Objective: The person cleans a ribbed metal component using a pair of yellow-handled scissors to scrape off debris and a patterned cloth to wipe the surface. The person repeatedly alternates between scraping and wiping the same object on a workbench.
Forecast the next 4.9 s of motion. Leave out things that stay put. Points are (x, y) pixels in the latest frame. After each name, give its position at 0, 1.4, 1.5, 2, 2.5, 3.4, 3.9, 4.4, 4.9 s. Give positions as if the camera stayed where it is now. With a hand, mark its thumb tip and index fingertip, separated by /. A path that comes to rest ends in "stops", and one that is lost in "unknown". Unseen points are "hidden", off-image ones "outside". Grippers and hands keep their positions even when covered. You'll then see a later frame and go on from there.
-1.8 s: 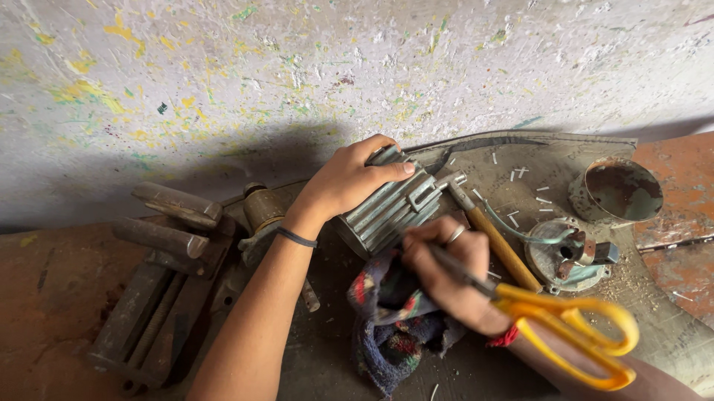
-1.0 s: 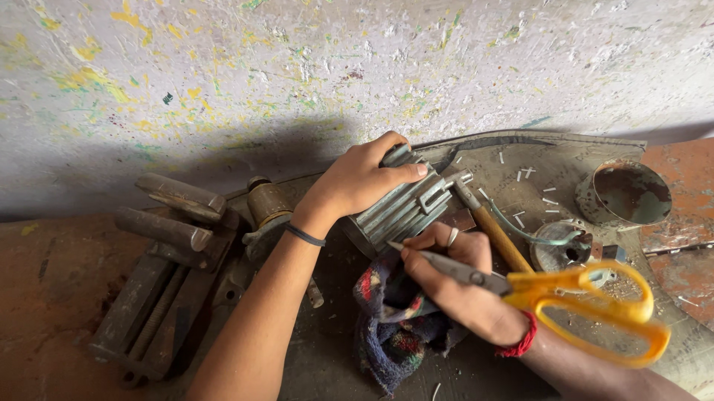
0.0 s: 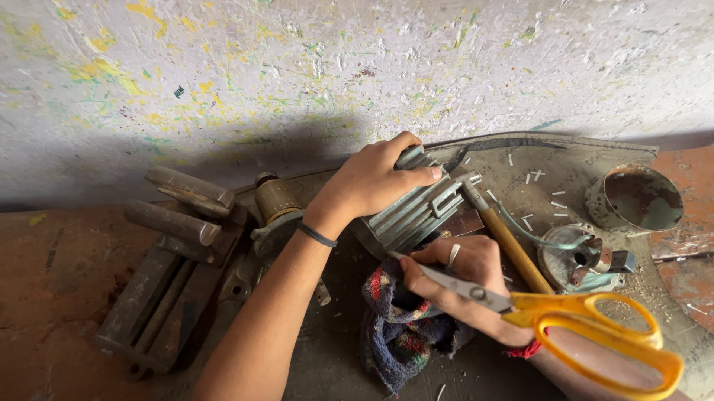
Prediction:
yellow-handled scissors: (522, 311) (525, 315) (526, 312) (510, 329) (516, 317) (525, 296) (529, 300) (533, 297) (523, 306)
ribbed metal motor housing: (408, 205) (407, 204) (408, 204) (407, 204) (404, 204) (402, 193) stops
left hand: (439, 177)/(422, 150) (434, 170)/(417, 148) (433, 169)/(418, 147) (428, 169)/(410, 145) (425, 170)/(409, 147) (426, 158)/(408, 137) (433, 153)/(414, 136) (432, 157)/(417, 140) (432, 158)/(417, 145)
right hand: (410, 264)/(422, 271) (440, 227)/(448, 236) (438, 228)/(445, 237) (427, 234)/(438, 245) (427, 232)/(433, 241) (430, 227)/(438, 232) (434, 228)/(440, 231) (435, 228)/(444, 231) (432, 233)/(436, 234)

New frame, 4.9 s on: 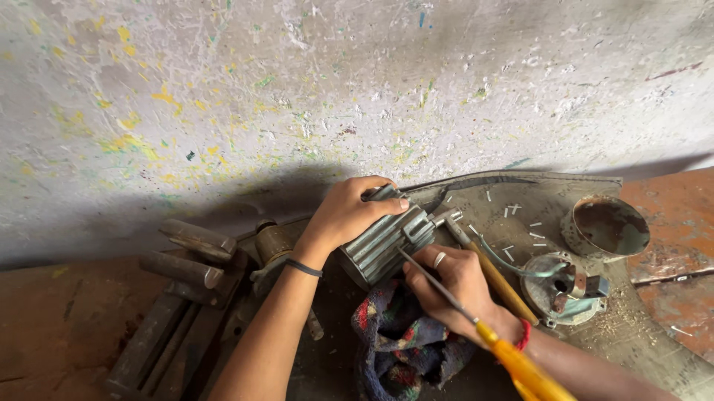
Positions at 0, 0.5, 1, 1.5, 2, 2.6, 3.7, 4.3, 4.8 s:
yellow-handled scissors: (488, 333) (459, 360) (479, 342) (482, 333) (487, 334) (474, 349) (497, 324) (493, 325) (481, 343)
right hand: (408, 270)/(411, 271) (396, 280)/(400, 288) (396, 275)/(400, 280) (398, 273)/(402, 279) (391, 279)/(393, 284) (389, 278)/(395, 288) (415, 256)/(416, 273) (403, 266)/(409, 278) (390, 273)/(401, 289)

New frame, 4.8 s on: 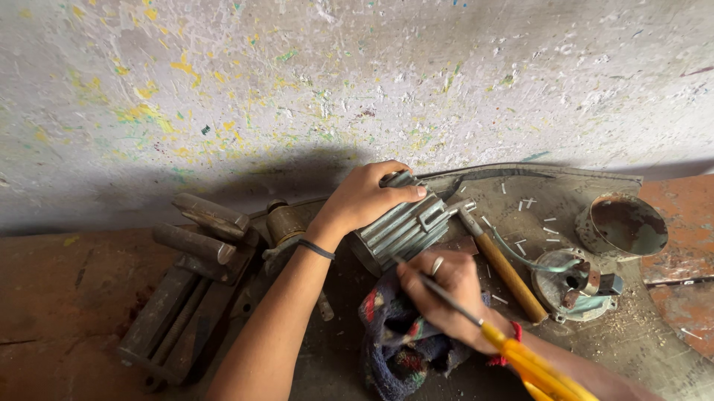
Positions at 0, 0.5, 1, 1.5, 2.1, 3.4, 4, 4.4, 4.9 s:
yellow-handled scissors: (494, 334) (495, 324) (490, 335) (490, 334) (505, 303) (473, 215) stops
dark blue patterned cloth: (406, 336) (406, 336) (406, 336) (406, 336) (406, 336) (406, 336) (411, 304) (400, 313) (409, 311)
right hand: (405, 259)/(415, 275) (414, 250)/(419, 263) (405, 263)/(410, 273) (399, 268)/(405, 272) (408, 259)/(411, 270) (438, 282)/(434, 265) (427, 237)/(432, 230) (405, 269)/(413, 233) (421, 263)/(414, 242)

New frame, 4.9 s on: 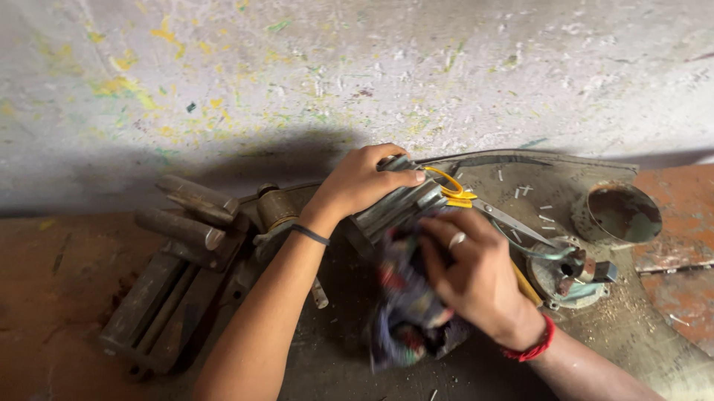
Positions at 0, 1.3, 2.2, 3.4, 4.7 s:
yellow-handled scissors: (473, 202) (473, 202) (473, 202) (508, 139) (525, 244)
dark blue patterned cloth: (411, 299) (420, 292) (435, 292) (406, 326) (406, 326)
right hand: (420, 249)/(414, 228) (424, 247)/(424, 223) (436, 236)/(432, 217) (517, 186)/(518, 177) (430, 224)/(421, 222)

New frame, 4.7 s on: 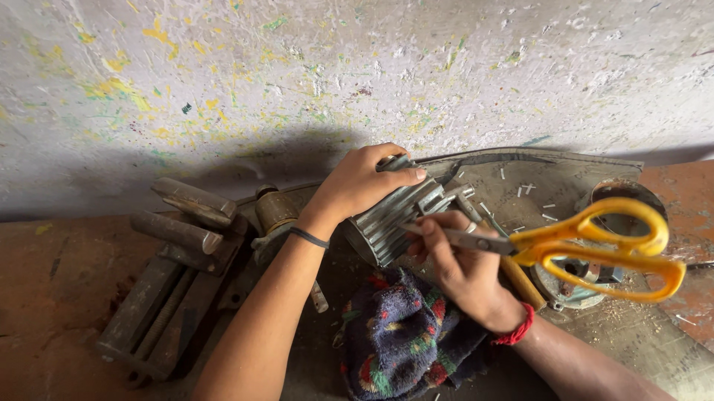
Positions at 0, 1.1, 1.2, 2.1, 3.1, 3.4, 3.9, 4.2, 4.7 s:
yellow-handled scissors: (528, 247) (539, 259) (537, 273) (526, 303) (531, 283) (536, 272) (534, 265) (535, 248) (522, 275)
left hand: (420, 178)/(406, 160) (425, 183)/(408, 163) (427, 185)/(408, 165) stops
right hand: (430, 227)/(420, 225) (452, 218)/(436, 216) (448, 224)/(432, 223) (446, 241)/(426, 244) (434, 239)/(440, 255) (441, 231)/(440, 246) (436, 230)/(438, 246) (432, 233)/(433, 251) (418, 245)/(423, 261)

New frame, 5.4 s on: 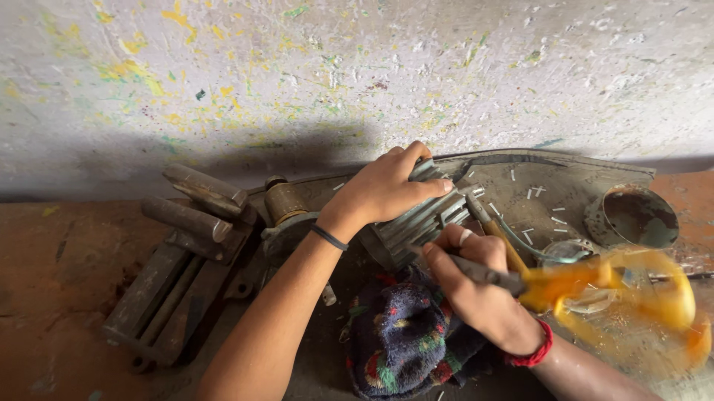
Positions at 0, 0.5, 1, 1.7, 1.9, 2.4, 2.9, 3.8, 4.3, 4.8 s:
yellow-handled scissors: (537, 288) (502, 351) (465, 342) (464, 347) (489, 328) (479, 340) (481, 339) (484, 338) (491, 332) (486, 337)
left hand: (447, 188)/(426, 161) (437, 175)/(414, 153) (435, 170)/(414, 150) stops
right hand: (426, 256)/(429, 268) (425, 260)/(435, 265) (419, 244)/(426, 252) (420, 250)/(430, 253) (431, 238)/(442, 245) (426, 246)/(436, 249) (424, 240)/(437, 247) stops

